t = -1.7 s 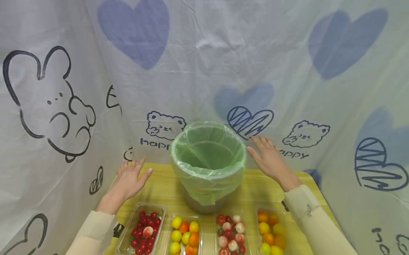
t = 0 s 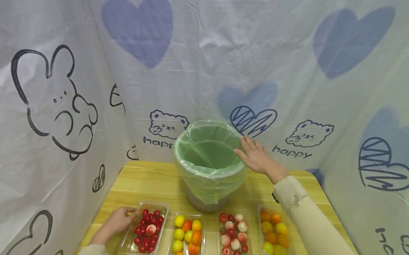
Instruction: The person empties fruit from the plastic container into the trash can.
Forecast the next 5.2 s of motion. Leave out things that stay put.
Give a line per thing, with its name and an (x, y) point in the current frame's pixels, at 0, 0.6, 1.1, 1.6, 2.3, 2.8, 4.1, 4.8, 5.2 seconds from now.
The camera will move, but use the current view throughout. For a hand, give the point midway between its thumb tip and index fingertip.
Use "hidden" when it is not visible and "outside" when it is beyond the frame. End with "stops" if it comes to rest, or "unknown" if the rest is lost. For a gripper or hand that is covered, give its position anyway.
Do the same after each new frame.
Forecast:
clear plastic container: (146, 228) (147, 228) (148, 226) (145, 214) (143, 183) (144, 166) (188, 134) (198, 130) (201, 129)
red cherries with a small peach: (149, 230) (148, 230) (150, 228) (147, 216) (147, 184) (148, 168) (189, 136) (199, 134) (201, 134)
left hand: (139, 207) (141, 209) (142, 210) (137, 199) (135, 171) (135, 156) (173, 128) (184, 122) (185, 118)

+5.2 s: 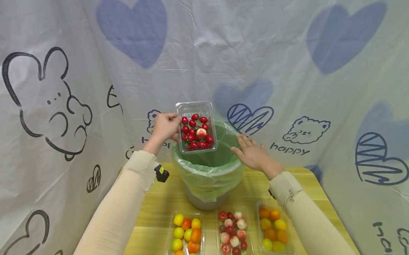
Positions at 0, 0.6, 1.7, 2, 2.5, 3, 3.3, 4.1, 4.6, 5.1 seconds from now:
clear plastic container: (196, 128) (197, 126) (196, 123) (197, 122) (197, 122) (197, 120) stops
red cherries with a small peach: (197, 132) (197, 130) (196, 126) (197, 126) (198, 136) (198, 135) (198, 136) (193, 132) (192, 134) (197, 141)
left hand: (180, 117) (181, 114) (180, 111) stops

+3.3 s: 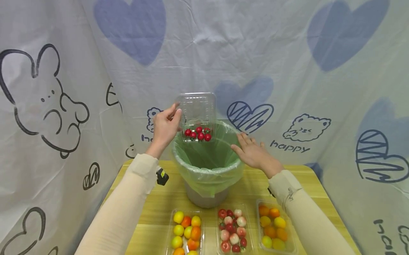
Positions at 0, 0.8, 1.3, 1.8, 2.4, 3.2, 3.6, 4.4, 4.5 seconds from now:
clear plastic container: (197, 118) (197, 117) (198, 117) (200, 117) (190, 115) (166, 123) (151, 131) (133, 159) (134, 163)
left hand: (180, 107) (180, 106) (180, 106) (180, 107) (171, 106) (148, 112) (136, 118) (122, 145) (123, 149)

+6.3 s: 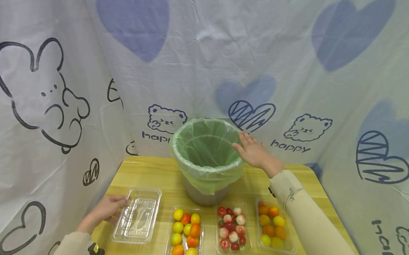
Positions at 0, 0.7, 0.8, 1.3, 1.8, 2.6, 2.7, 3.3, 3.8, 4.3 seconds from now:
clear plastic container: (139, 215) (140, 222) stops
left hand: (131, 196) (134, 202) (135, 203) (135, 203) (128, 193) (157, 198) (159, 200) (166, 207) (170, 210) (172, 216)

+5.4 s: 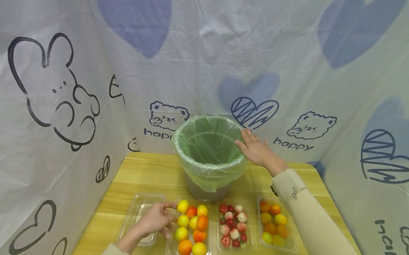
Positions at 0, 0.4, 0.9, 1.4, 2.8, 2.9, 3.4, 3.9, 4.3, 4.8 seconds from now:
clear plastic container: (191, 226) (190, 220) (188, 214) (189, 201) (200, 133) (200, 130) (202, 124) (201, 122) (199, 120) (199, 119)
yellow and orange fruits: (192, 226) (191, 220) (190, 213) (191, 200) (199, 133) (199, 130) (201, 126) (201, 124) (200, 121) (201, 127)
left hand: (177, 209) (176, 200) (173, 191) (172, 178) (179, 125) (179, 122) (184, 117) (182, 117) (181, 115) (180, 113)

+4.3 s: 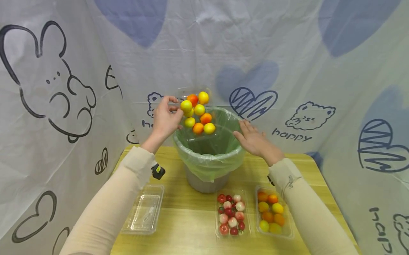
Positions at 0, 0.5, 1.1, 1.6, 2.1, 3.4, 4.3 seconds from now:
yellow and orange fruits: (199, 114) (199, 119) (198, 122) (197, 123) (194, 120) hidden hidden

